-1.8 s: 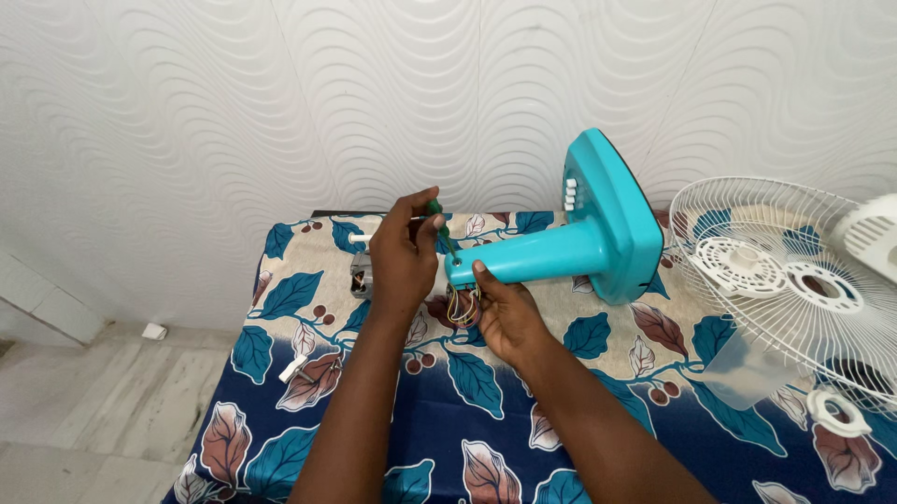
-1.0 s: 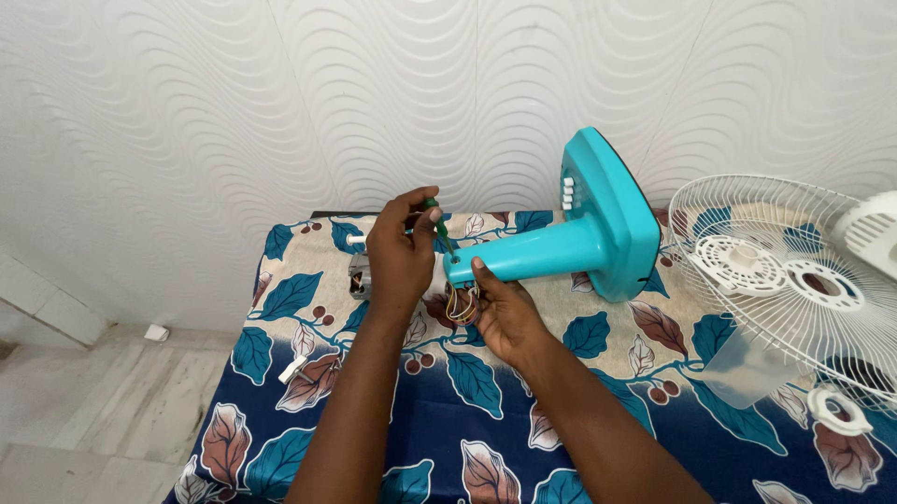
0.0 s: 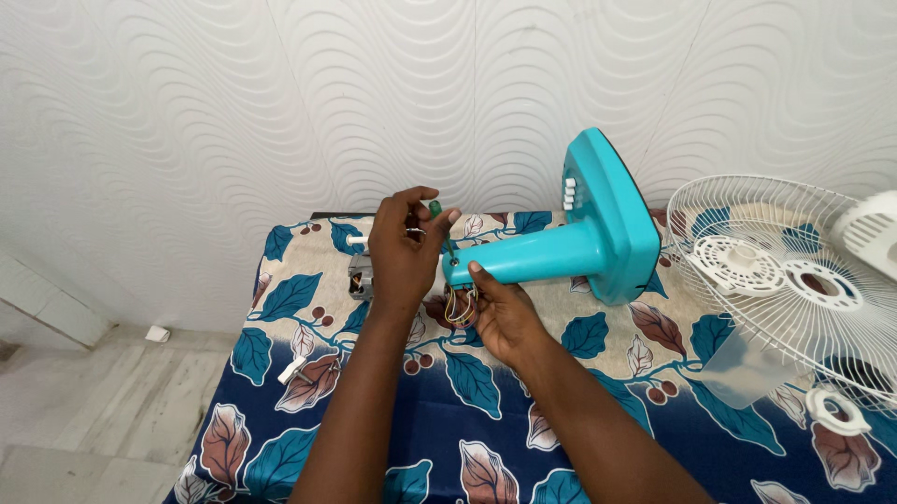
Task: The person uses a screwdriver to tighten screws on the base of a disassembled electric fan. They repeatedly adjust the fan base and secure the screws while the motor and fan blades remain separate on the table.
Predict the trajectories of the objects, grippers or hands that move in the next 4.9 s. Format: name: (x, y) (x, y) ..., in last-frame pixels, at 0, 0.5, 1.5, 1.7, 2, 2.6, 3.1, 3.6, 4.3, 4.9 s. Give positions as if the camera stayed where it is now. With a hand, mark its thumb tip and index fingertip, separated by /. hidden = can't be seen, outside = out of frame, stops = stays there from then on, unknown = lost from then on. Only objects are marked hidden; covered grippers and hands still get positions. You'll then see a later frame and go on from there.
left hand: (451, 215)/(436, 196) (455, 217)/(436, 194) (440, 211)/(435, 185) (453, 218)/(429, 198) (438, 208)/(435, 191) (451, 228)/(429, 206) (449, 226)/(417, 183) (443, 219)/(427, 193) (443, 228)/(419, 206) (450, 237)/(437, 208)

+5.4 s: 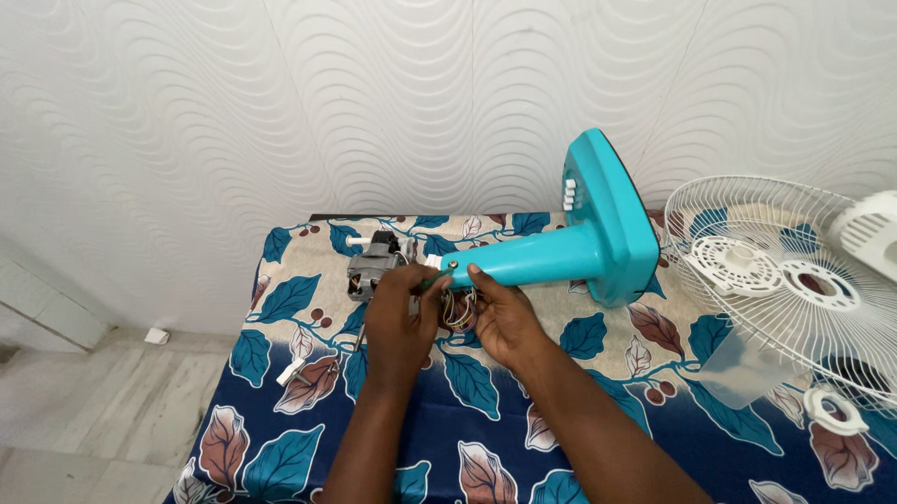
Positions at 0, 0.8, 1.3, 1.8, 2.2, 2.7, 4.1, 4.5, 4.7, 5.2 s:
green-handled screwdriver: (425, 283) (409, 248) (449, 252) (429, 233) (434, 230) (435, 231) (400, 216) (446, 250) (453, 253) (447, 257)
left hand: (443, 282)/(429, 271) (409, 237)/(410, 218) (450, 254)/(451, 234) (423, 217)/(425, 187) (430, 215)/(437, 186) (430, 217)/(438, 190) (421, 204)/(424, 219) (458, 269)/(447, 260) (453, 265)/(438, 255) (453, 266)/(448, 256)

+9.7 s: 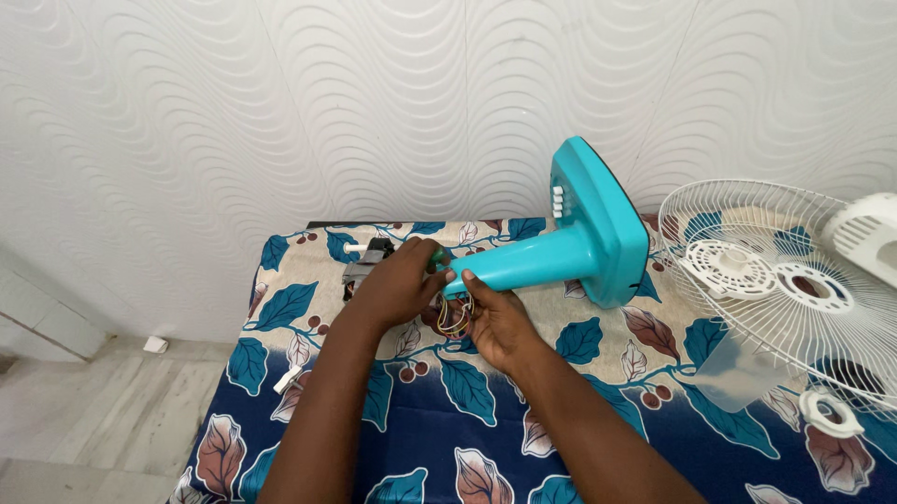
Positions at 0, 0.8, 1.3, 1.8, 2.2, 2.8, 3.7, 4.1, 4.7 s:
green-handled screwdriver: (437, 256) (447, 261) (416, 241) (407, 263) (450, 294) (469, 342) (439, 305) (442, 270) (439, 249)
left hand: (452, 275)/(440, 259) (455, 269)/(438, 264) (416, 223)/(429, 219) (425, 264)/(426, 255) (451, 324)/(454, 303) (469, 343)/(484, 315) (441, 310)/(443, 291) (447, 279)/(440, 265) (439, 263)/(421, 247)

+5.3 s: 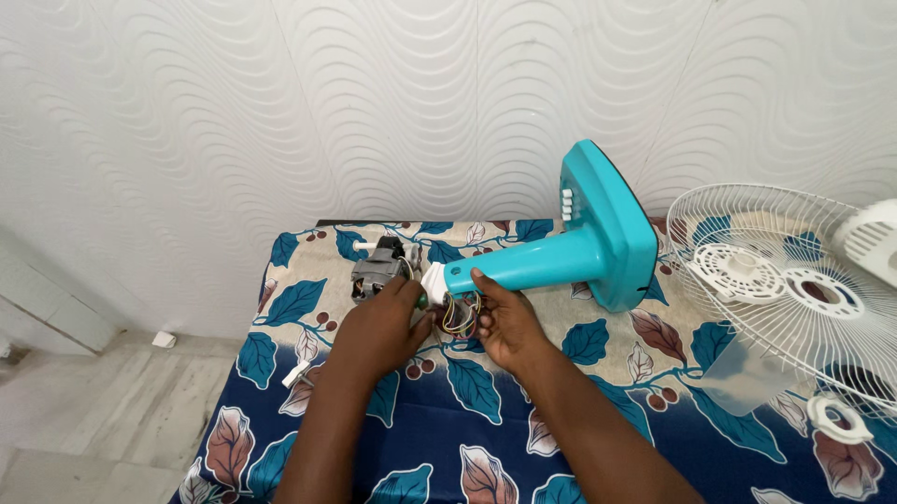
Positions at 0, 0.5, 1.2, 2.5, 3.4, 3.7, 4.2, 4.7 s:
turquoise fan base with column: (583, 253) (581, 253) (610, 227) (589, 246) (587, 248) (593, 248) (600, 251) (614, 253)
green-handled screwdriver: (421, 300) (430, 303) (423, 311) (425, 313) (427, 319) (427, 330) (429, 335) (425, 323)
left hand: (433, 321)/(414, 298) (437, 311)/(429, 276) (428, 308)/(416, 272) (430, 311)/(418, 284) (436, 319)/(412, 292) (434, 323)/(414, 310) (429, 330)/(420, 310) (428, 318)/(423, 286)
right hand: (476, 272)/(475, 288) (485, 264)/(492, 267) (503, 254)/(517, 248) (509, 284)/(523, 243) (506, 285)/(517, 245) (508, 284)/(519, 242) stops

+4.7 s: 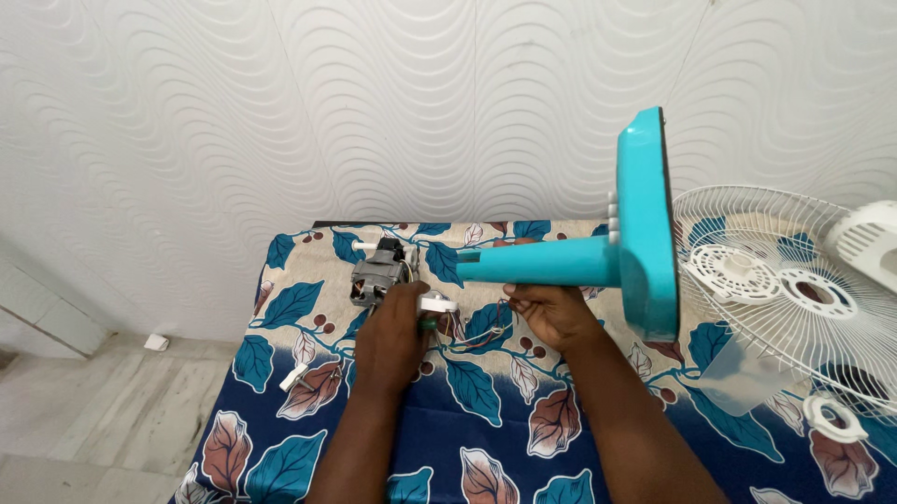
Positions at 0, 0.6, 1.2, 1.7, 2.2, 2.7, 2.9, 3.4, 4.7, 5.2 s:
turquoise fan base with column: (614, 253) (623, 239) (625, 289) (617, 307) (625, 316) (638, 312) (638, 311) (600, 314) (520, 370) (586, 270)
left hand: (429, 319)/(424, 287) (427, 318)/(417, 297) (433, 320)/(425, 296) (441, 328)/(417, 311) (432, 320)/(421, 287) (422, 299)/(419, 266) (452, 311)/(431, 259) (434, 314)/(432, 272) (441, 317)/(442, 285) (446, 318)/(438, 284)
right hand: (513, 289)/(520, 248) (518, 302)/(511, 257) (515, 316)/(506, 280) (526, 309)/(505, 293) (551, 287)/(506, 288) (567, 286)/(525, 274) (548, 291)/(523, 273) (556, 278)/(523, 265) (599, 330)/(554, 284) (661, 222)/(626, 220)

